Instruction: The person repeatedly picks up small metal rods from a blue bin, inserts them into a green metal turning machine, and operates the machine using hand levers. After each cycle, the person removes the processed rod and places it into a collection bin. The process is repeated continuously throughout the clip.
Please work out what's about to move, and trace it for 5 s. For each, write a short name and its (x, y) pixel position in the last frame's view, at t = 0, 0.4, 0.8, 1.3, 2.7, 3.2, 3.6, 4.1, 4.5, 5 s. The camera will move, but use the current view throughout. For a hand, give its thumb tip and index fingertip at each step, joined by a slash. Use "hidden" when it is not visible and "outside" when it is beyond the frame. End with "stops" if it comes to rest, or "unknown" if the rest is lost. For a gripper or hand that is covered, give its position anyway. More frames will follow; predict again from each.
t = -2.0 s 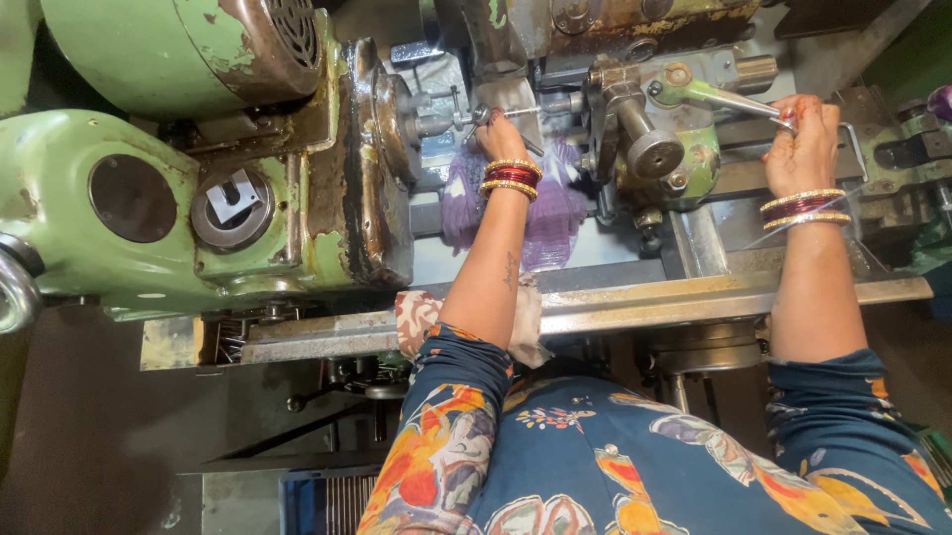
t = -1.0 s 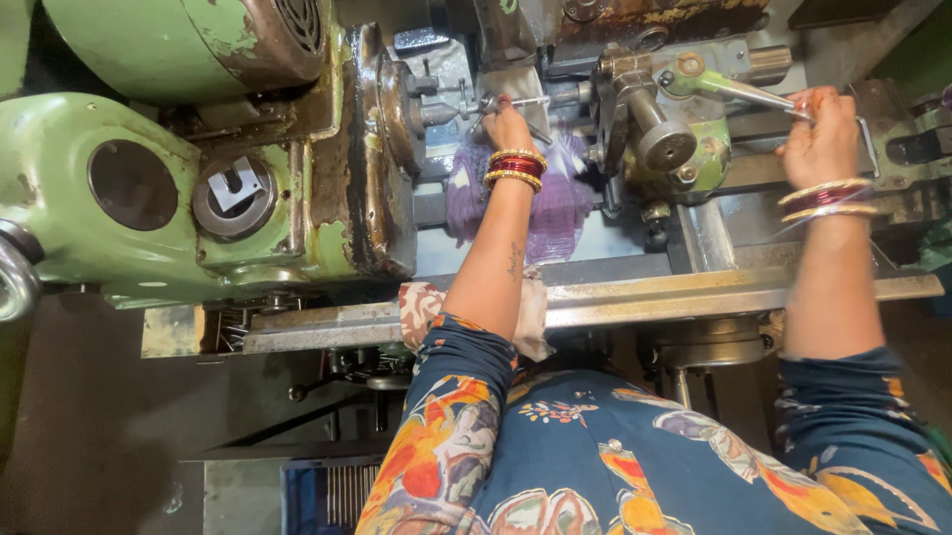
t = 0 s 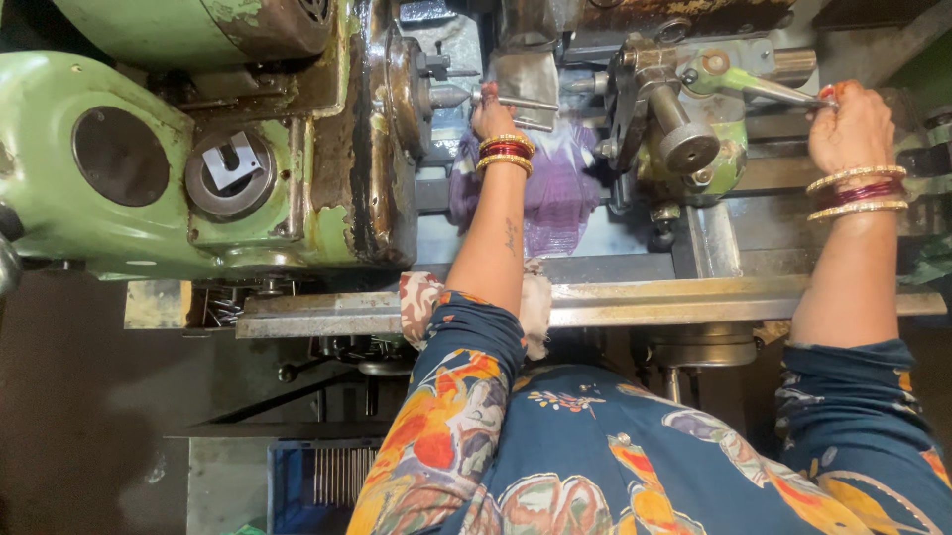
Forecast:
chrome lever with green base and black knob: (765, 88) (749, 109) (765, 95) (767, 95) hidden hidden hidden hidden hidden hidden
slim steel rod: (515, 122) (518, 117) (514, 116) hidden (382, 449) (386, 469) (401, 453) (387, 496) (397, 499) (397, 499)
small metal ring clamp: hidden hidden hidden hidden (385, 443) (385, 472) (398, 451) (512, 367) (527, 360) (502, 371)
left hand: (478, 69)/(488, 70) (476, 72)/(486, 69) (479, 71)/(485, 70) (570, 127)/(555, 124) (391, 451)/(375, 438) (390, 476)/(377, 465) (411, 461)/(392, 445) (411, 488)/(380, 489) outside outside
right hand: (832, 108)/(832, 102) (799, 147)/(806, 142) (821, 134)/(817, 108) unknown

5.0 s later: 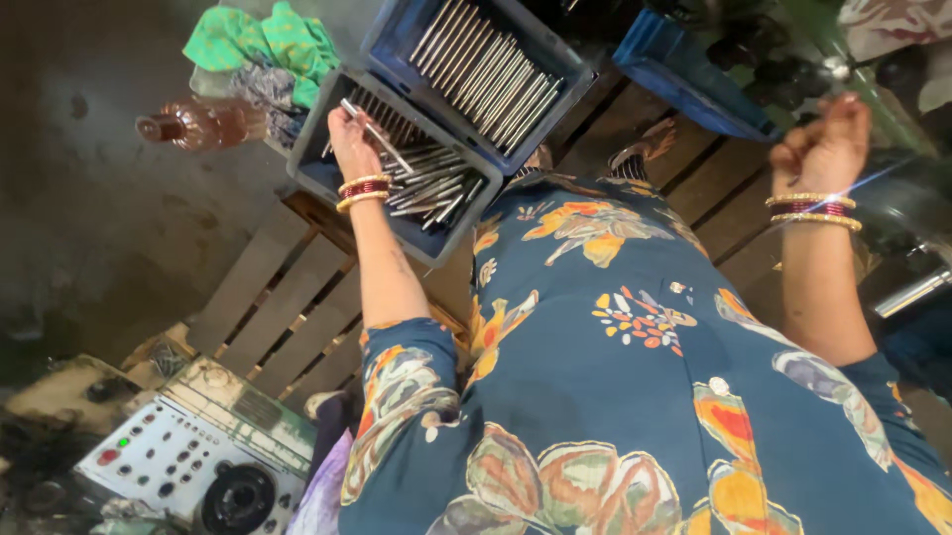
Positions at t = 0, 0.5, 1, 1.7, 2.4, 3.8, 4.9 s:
slim steel rod: (378, 137) (708, 58) (753, 43) (670, 59) (473, 53) (530, 62) outside
small metal ring clamp: (836, 70) (731, 25) (775, 18) (659, 105) (465, 59) (521, 66) hidden
left hand: (370, 95)/(363, 88) (728, 67)/(745, 1) (779, 37)/outside (743, 111)/(702, 104) (506, 39)/(464, 67) (561, 58)/(516, 74) outside
right hand: (855, 94)/(832, 107) (743, 65)/(718, 85) (809, 31)/(791, 44) (710, 72)/(671, 103) (779, 253)/(777, 254) (752, 198)/(750, 194) outside

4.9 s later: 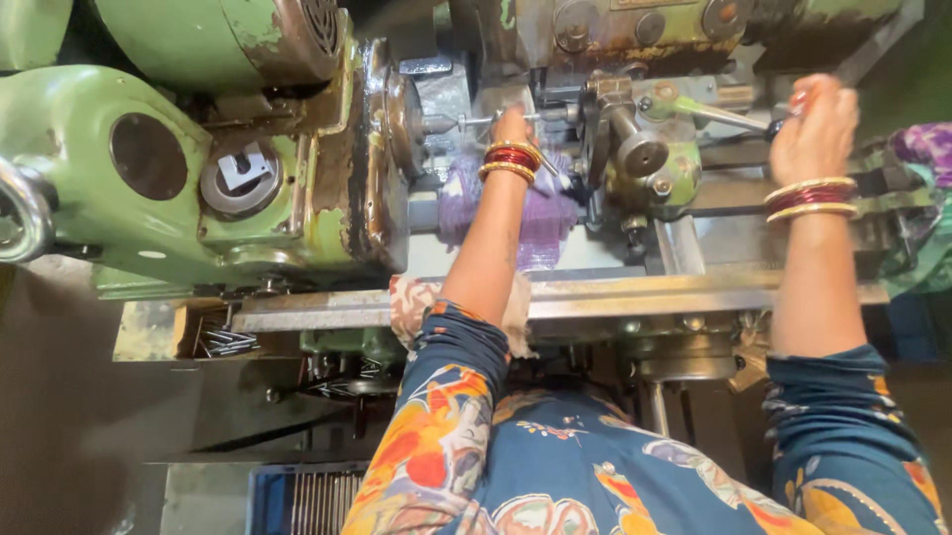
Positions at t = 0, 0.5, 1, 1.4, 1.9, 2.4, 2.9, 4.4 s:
chrome lever with green base and black knob: (720, 114) (710, 117) (709, 121) (709, 120) (708, 118) (710, 117) (710, 117) (700, 131)
slim steel rod: (535, 155) (521, 143) (519, 145) (519, 145) (519, 146) (520, 145) (520, 144) (504, 127)
small metal ring clamp: hidden (489, 116) (485, 118) (484, 117) (486, 117) (484, 117) (485, 116) (467, 114)
left hand: (522, 90)/(528, 105) (500, 100)/(502, 107) (496, 105)/(501, 112) (494, 105)/(502, 112) (495, 104)/(501, 111) (498, 104)/(501, 112) (497, 103)/(501, 109) (477, 92)/(480, 102)
right hand: (804, 125)/(800, 102) (765, 137)/(757, 124) (764, 147)/(754, 134) (762, 153)/(751, 130) (763, 152)/(752, 126) (768, 137)/(753, 131) (766, 138)/(753, 132) (753, 149)/(752, 147)

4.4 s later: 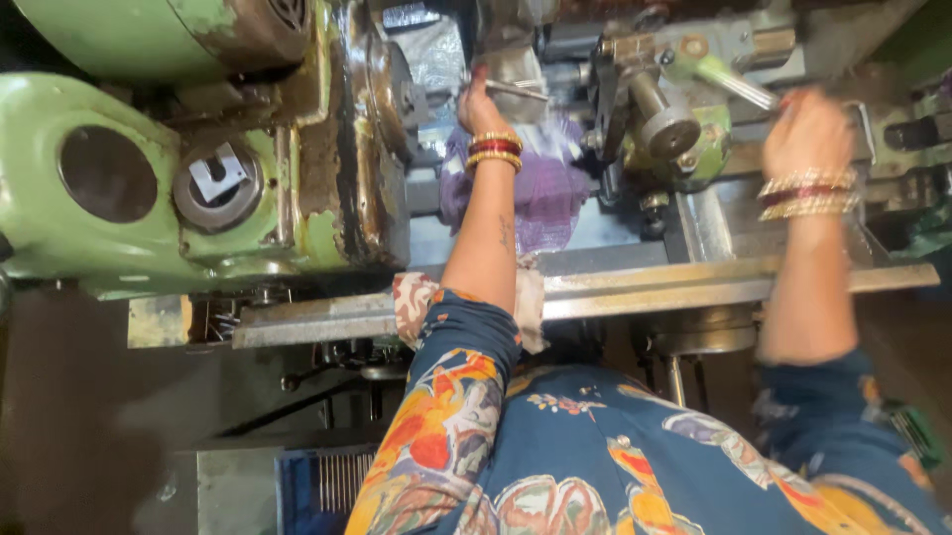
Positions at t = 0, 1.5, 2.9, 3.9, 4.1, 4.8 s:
chrome lever with green base and black knob: (735, 85) (746, 69) stops
slim steel rod: (506, 85) hidden (407, 458) (401, 494) stops
small metal ring clamp: hidden hidden (399, 470) (515, 360) (514, 363) (507, 372)
left hand: (477, 53)/(481, 63) (550, 115)/(535, 115) (410, 463)/(401, 455) (391, 502)/(383, 492) outside outside
right hand: (798, 105)/(797, 103) (897, 279)/(916, 265) (420, 450)/(424, 460) (549, 346)/(558, 342) (567, 341)/(572, 341) (542, 355)/(548, 357)

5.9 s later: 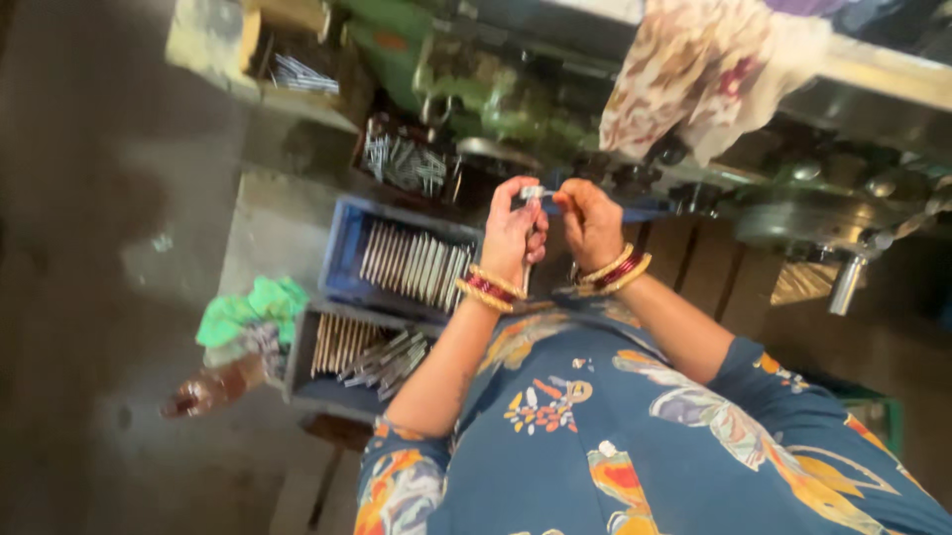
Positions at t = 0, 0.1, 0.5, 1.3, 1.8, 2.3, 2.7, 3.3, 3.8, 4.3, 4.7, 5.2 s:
slim steel rod: (530, 241) (523, 209) (463, 216) (400, 204) (365, 230) (362, 249) (353, 253) (358, 258) (409, 230) (693, 92) outside outside
small metal ring clamp: (531, 193) (528, 193) (503, 217) (397, 212) (363, 235) (360, 254) (352, 258) (358, 263) (407, 236) (674, 105) outside outside
left hand: (537, 202)/(531, 183) (538, 203)/(527, 182) (529, 208)/(506, 211) (416, 191)/(394, 215) (376, 214)/(362, 239) (372, 233)/(360, 257) (364, 240)/(352, 264) (367, 245)/(356, 268) (424, 222)/(406, 240) (731, 79)/(674, 89) outside outside
right hand: (568, 186)/(564, 201) (556, 185)/(553, 201) (522, 201)/(532, 235) (691, 183)/(685, 178) (704, 214)/(697, 209) (682, 218)/(675, 219) (702, 235)/(691, 236) (697, 226)/(683, 230) (658, 220)/(650, 218) (807, 128)/(801, 94) outside outside

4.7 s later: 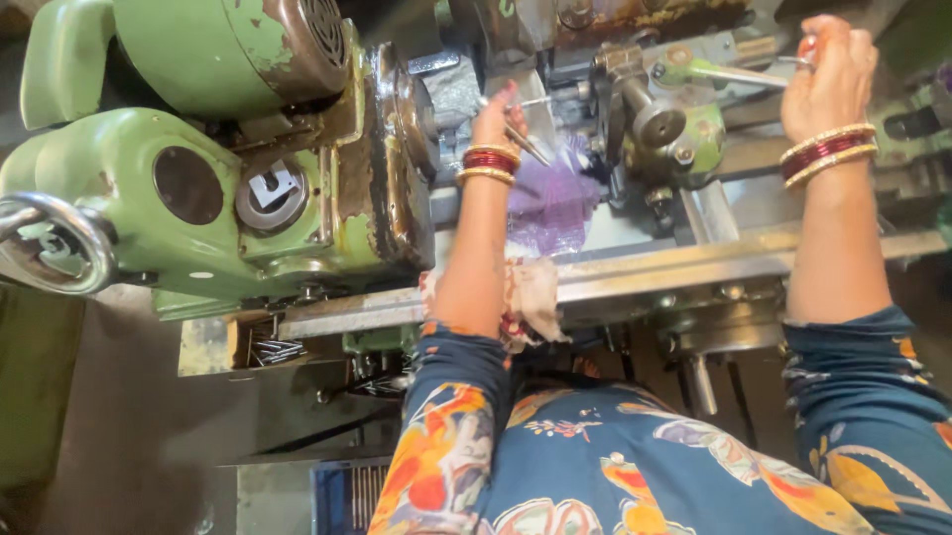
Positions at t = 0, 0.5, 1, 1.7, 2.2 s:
left hand: (507, 75)/(513, 84) (513, 91)/(517, 103) (514, 99)/(517, 102) (505, 95)/(511, 103) (505, 95)/(510, 98)
right hand: (815, 77)/(805, 47) (798, 105)/(789, 91) (798, 101)/(786, 92) (796, 87)/(781, 88) (794, 82)/(779, 89)

